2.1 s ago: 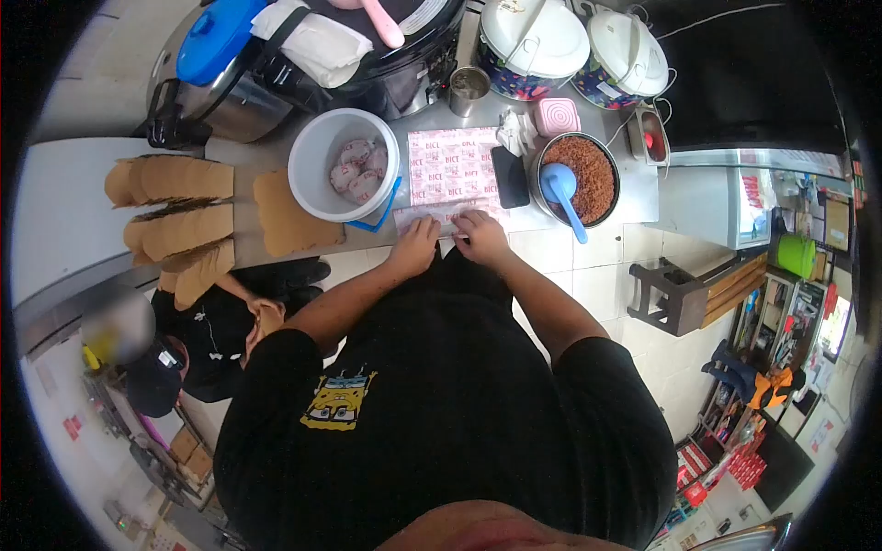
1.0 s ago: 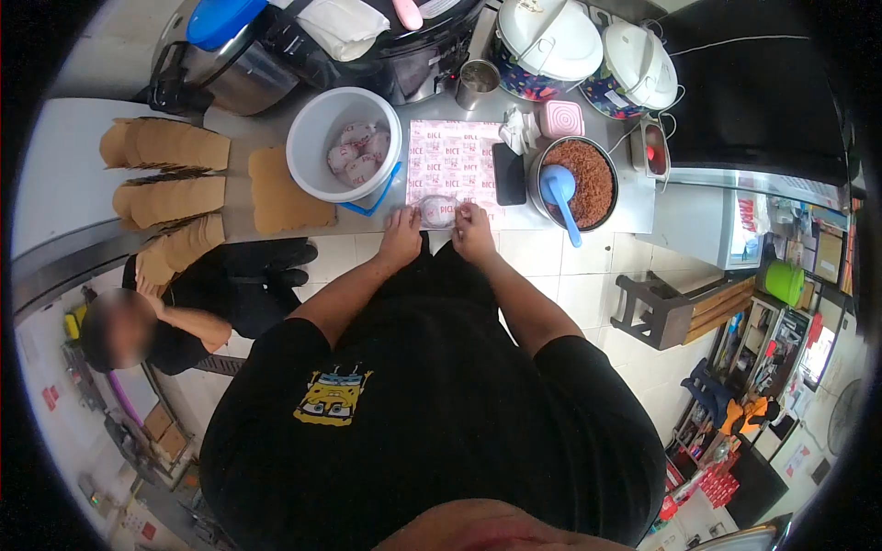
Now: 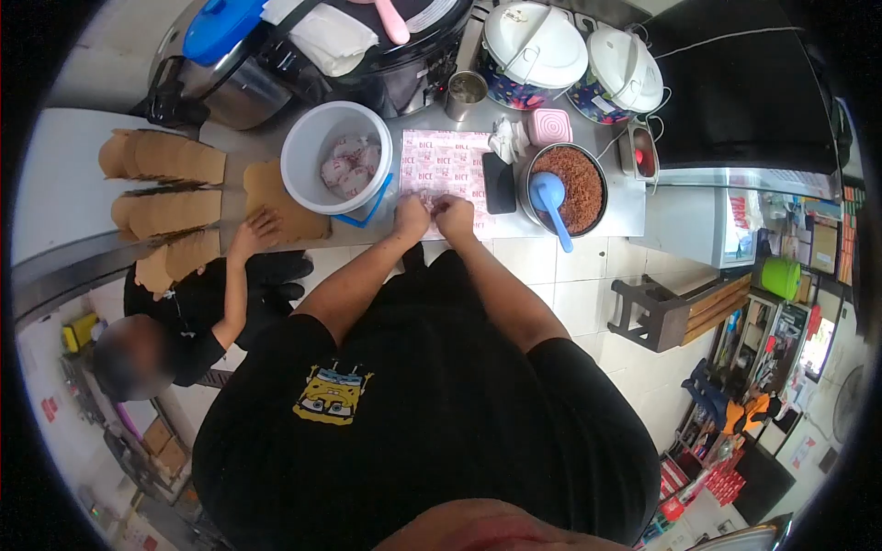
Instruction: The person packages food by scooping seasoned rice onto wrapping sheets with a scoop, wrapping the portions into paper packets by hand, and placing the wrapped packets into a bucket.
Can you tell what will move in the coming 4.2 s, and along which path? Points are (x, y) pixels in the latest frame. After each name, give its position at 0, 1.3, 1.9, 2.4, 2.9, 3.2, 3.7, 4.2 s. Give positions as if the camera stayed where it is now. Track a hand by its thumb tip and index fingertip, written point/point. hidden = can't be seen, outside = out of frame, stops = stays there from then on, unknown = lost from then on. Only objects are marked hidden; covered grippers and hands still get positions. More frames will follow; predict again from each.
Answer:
rice packet in pink printed paper: (431, 207) (323, 260) hidden hidden hidden hidden hidden hidden
left hand: (423, 205)/(422, 203) (335, 292)/(298, 265) (496, 416)/(503, 418) (471, 414)/(480, 411) (373, 495)/(382, 491) (450, 487)/(459, 482) (441, 505)/(441, 502) outside
right hand: (434, 211)/(436, 198) (328, 254)/(326, 238) (326, 171)/(320, 159) (341, 410)/(348, 405) (330, 452)/(326, 442) (341, 502)/(335, 496) (392, 542)/(384, 535) outside/(393, 550)

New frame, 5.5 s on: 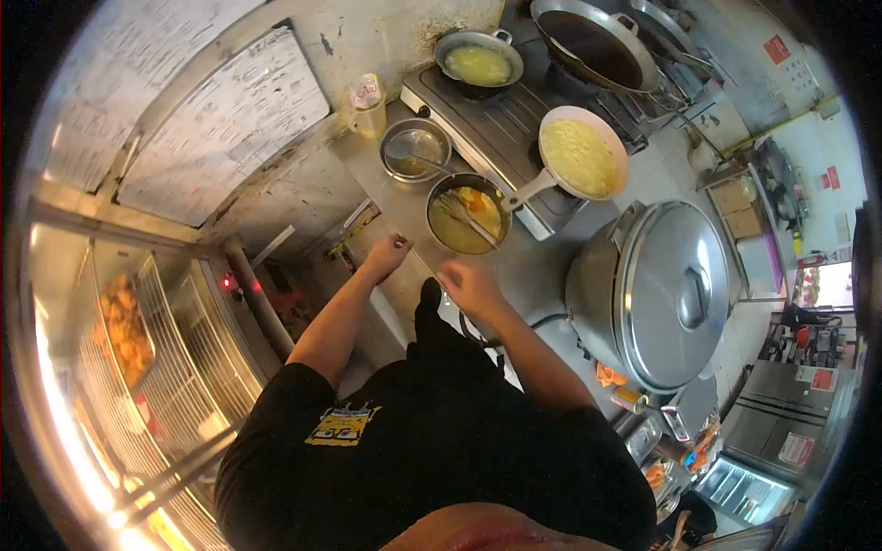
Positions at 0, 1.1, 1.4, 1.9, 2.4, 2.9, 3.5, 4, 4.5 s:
pink frying pan with egg: (583, 153) (584, 115) (584, 119) (581, 121) (583, 125) (585, 130) (585, 133) (585, 139) (586, 143)
dark spatula: (466, 218) (578, 163) (560, 152) (598, 139) (597, 147) (597, 155) (552, 134) (570, 153) (587, 172)
left hand: (411, 246)/(402, 247) (524, 188)/(521, 191) (534, 194)/(530, 202) stops
right hand: (443, 275)/(448, 269) (600, 157)/(601, 163) (569, 163)/(569, 167) (608, 147)/(608, 151) (606, 166)/(607, 169) (594, 163)/(594, 168) (565, 142)/(567, 144) (590, 150)/(588, 156) (570, 204)/(571, 205)

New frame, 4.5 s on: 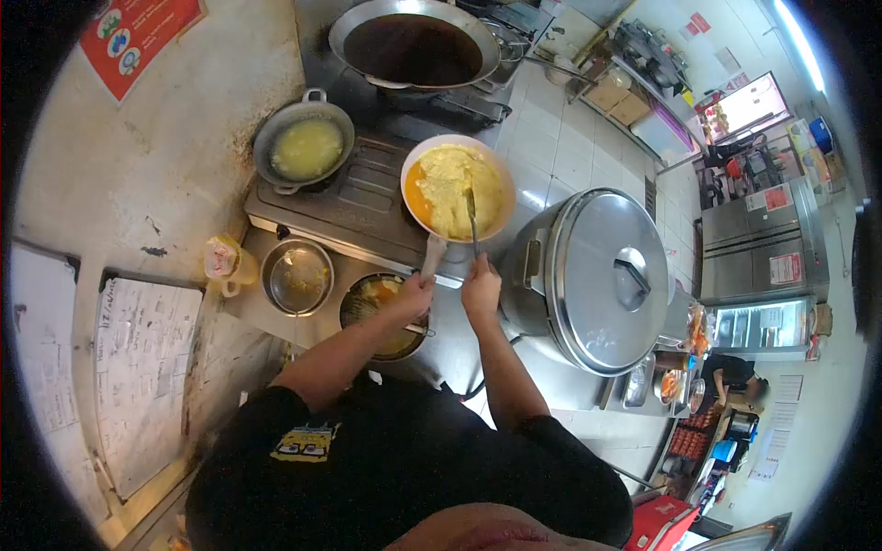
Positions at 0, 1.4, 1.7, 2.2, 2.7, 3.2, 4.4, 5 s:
dark spatula: (473, 220) (426, 293) (376, 324) (374, 325) hidden hidden hidden hidden
left hand: (434, 278)/(430, 286) (276, 359)/(282, 360) (279, 373)/(285, 374) (300, 384)/(303, 386) (450, 450)/(436, 450) (549, 453)/(539, 448) (667, 454)/(662, 453) (688, 442)/(686, 437)
right hand: (472, 265)/(473, 264) (429, 318)/(432, 312) (388, 346)/(391, 335) (392, 349)/(401, 331) (499, 469)/(500, 466) (525, 497)/(516, 495) (647, 484)/(642, 486) (678, 470)/(672, 471)

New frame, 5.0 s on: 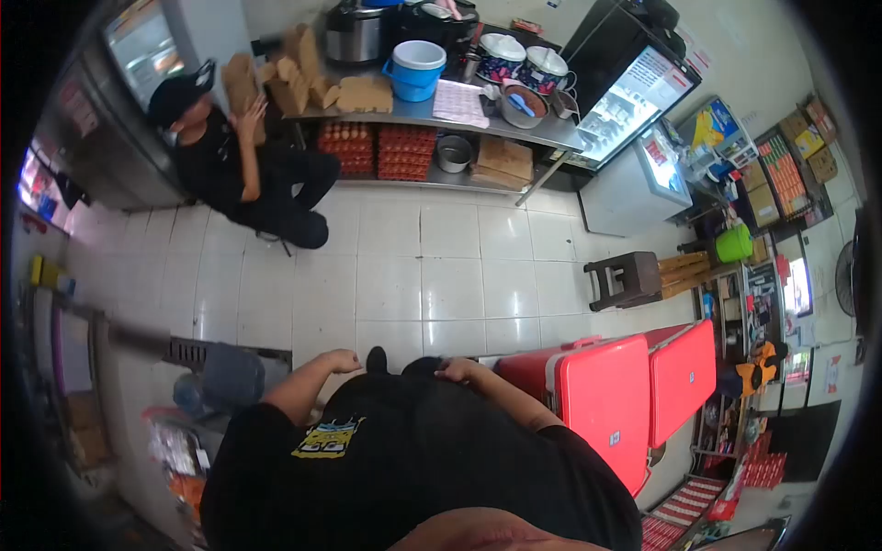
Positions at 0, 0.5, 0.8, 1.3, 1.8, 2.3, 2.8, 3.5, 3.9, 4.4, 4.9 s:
blue plastic rice scoop: (520, 102) (520, 102) (520, 102) (516, 100) (519, 93) (529, 85) (538, 88) (518, 101) (515, 105) (522, 93) (524, 99)
left hand: (362, 366)/(353, 367) (374, 234)/(366, 242) (379, 200)/(373, 207) (475, 91)/(472, 94) (497, 84)/(486, 85) (490, 81)/(486, 84) (496, 93)/(493, 94) (504, 94)/(501, 94) stops
right hand: (434, 374)/(439, 370) (475, 251)/(475, 254) (510, 160)/(516, 160) (521, 110)/(531, 107) (528, 97)/(530, 96) (540, 87)/(542, 88) (548, 88)/(550, 89) (527, 99)/(528, 102) (527, 102)/(525, 105) (531, 98)/(534, 92) (531, 101)/(534, 100)

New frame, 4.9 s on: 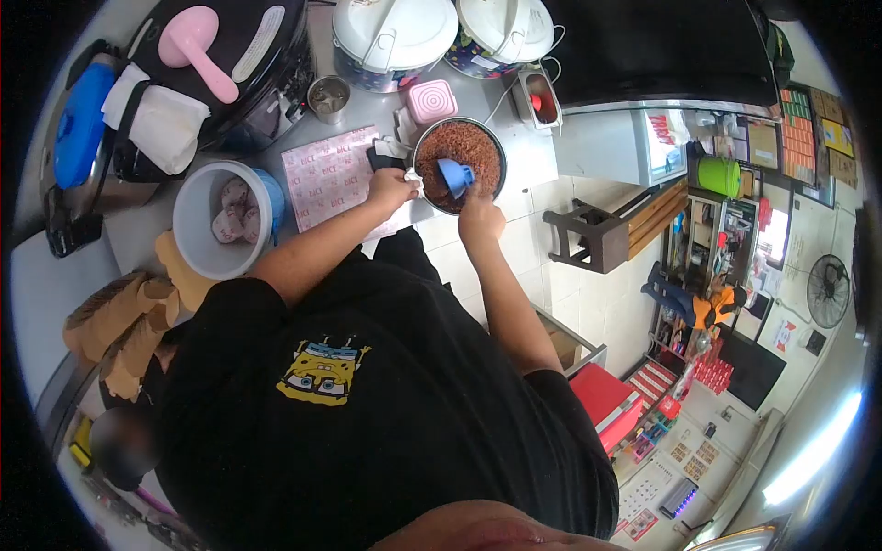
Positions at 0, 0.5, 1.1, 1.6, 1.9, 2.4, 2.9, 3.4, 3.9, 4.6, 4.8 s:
blue plastic rice scoop: (458, 176) (441, 181) (464, 177) (441, 178) (439, 177) (435, 166) (448, 167) (468, 175) (383, 184) (333, 189) (383, 174)
crumpled white tissue: (413, 180) (414, 180) (415, 183) (416, 186) (416, 183) (415, 183) (415, 182) (396, 113) (377, 115) stops
left hand: (417, 184)/(415, 183) (418, 182)/(413, 184) (416, 184)/(415, 184) (417, 184)/(414, 185) (418, 185)/(414, 186) (416, 182)/(413, 183) (415, 183)/(412, 183) (400, 119)/(394, 122) (335, 235)/(314, 234) (331, 236)/(327, 241) (329, 234)/(324, 237)
right hand: (473, 204)/(480, 186) (459, 195)/(460, 189) (473, 213)/(486, 188) (455, 191)/(456, 189) (456, 195)/(454, 183) (451, 192)/(457, 182) (473, 189)/(468, 182) (488, 203)/(481, 198) (414, 204)/(410, 193) (373, 215)/(352, 193) (412, 214)/(409, 184)

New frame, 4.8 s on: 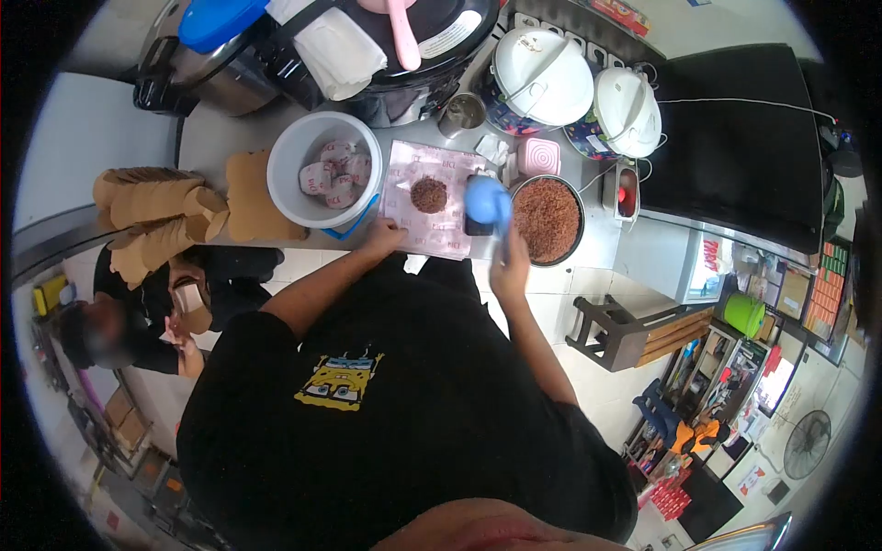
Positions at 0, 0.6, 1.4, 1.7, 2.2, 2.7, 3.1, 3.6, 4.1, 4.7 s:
pink printed wrapping sheet: (430, 200) (430, 204) (429, 207) (425, 210) (419, 219) (420, 214) (423, 216) (423, 221) (418, 228) (427, 227)
blue plastic rice scoop: (488, 202) (528, 229) stops
left hand: (405, 234)/(398, 234) (396, 216)/(400, 220) (390, 227)/(381, 199) (379, 239)/(387, 233) (372, 215)/(368, 211) (411, 266)/(421, 235) (410, 265)/(421, 234) (413, 266)/(421, 236) (412, 244)/(420, 225) (397, 210)/(398, 202)
right hand: (500, 248)/(510, 221) (467, 266)/(475, 239) (451, 247)/(445, 238) (458, 250)/(448, 243) (454, 219)/(453, 228) (452, 215)/(455, 208) (433, 192)/(437, 168) (437, 195)/(436, 189) (429, 245)/(426, 240) (440, 224)/(445, 213)

